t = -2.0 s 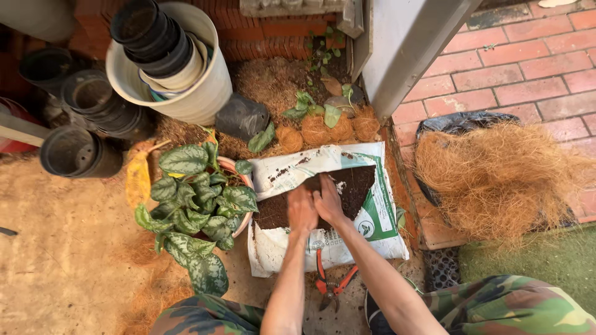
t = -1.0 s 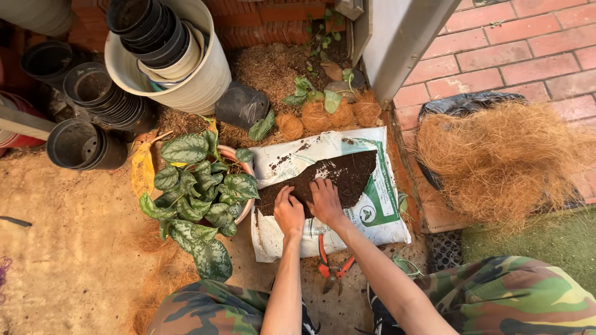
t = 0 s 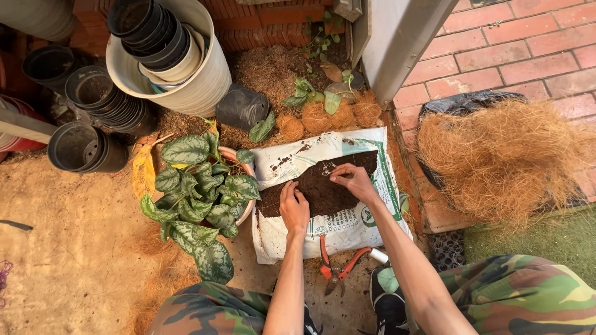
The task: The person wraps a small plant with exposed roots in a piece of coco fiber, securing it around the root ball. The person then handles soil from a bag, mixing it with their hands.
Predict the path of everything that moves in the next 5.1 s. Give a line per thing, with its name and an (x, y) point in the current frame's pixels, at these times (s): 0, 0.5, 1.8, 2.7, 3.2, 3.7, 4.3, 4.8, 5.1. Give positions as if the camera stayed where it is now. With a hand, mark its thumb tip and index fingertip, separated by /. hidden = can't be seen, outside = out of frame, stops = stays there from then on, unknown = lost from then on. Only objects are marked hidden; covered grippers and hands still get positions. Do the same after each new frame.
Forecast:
left hand: (296, 191)/(296, 182) (293, 191)/(294, 183) (291, 187)/(287, 183) (301, 188)/(282, 182) (300, 188)/(299, 184) (271, 188)/(274, 186) (281, 190)/(281, 186) stops
right hand: (331, 180)/(331, 177) (327, 174)/(333, 161) (307, 184)/(311, 174) (321, 181)/(331, 174) (314, 185)/(316, 179) (297, 205)/(296, 190) (315, 184)/(320, 175) (303, 198)/(304, 187) (308, 195)/(309, 191)

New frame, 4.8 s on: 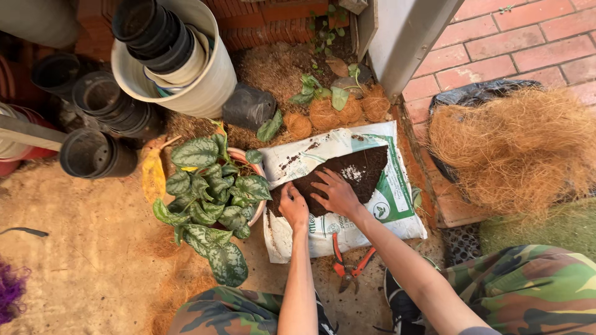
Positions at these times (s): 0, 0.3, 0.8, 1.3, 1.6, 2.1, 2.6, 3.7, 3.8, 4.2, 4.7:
left hand: (290, 186)/(289, 181) (293, 186)/(291, 180) (309, 185)/(307, 175) (298, 184)/(296, 174) (303, 185)/(302, 176) (301, 185)/(300, 177) (312, 183)/(311, 176) (303, 183)/(302, 177) (294, 184)/(295, 177) stops
right hand: (313, 194)/(313, 183) (317, 191)/(319, 187) (338, 170)/(337, 162) (317, 191)/(316, 185) (319, 187)/(317, 180) (315, 191)/(319, 178) (334, 177)/(331, 168) (329, 174)/(326, 168) (321, 178)/(319, 170) (319, 191)/(320, 185) (322, 184)/(321, 178)

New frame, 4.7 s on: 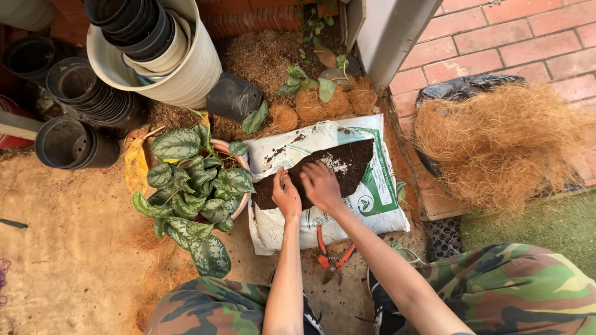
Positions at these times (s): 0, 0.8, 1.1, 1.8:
left hand: (285, 176)/(282, 167) (312, 169)/(312, 159) (309, 167)/(313, 161) (282, 171)/(288, 167)
right hand: (308, 175)/(308, 169) (324, 168)/(315, 167) (323, 169)/(316, 165) (318, 170)/(318, 160)

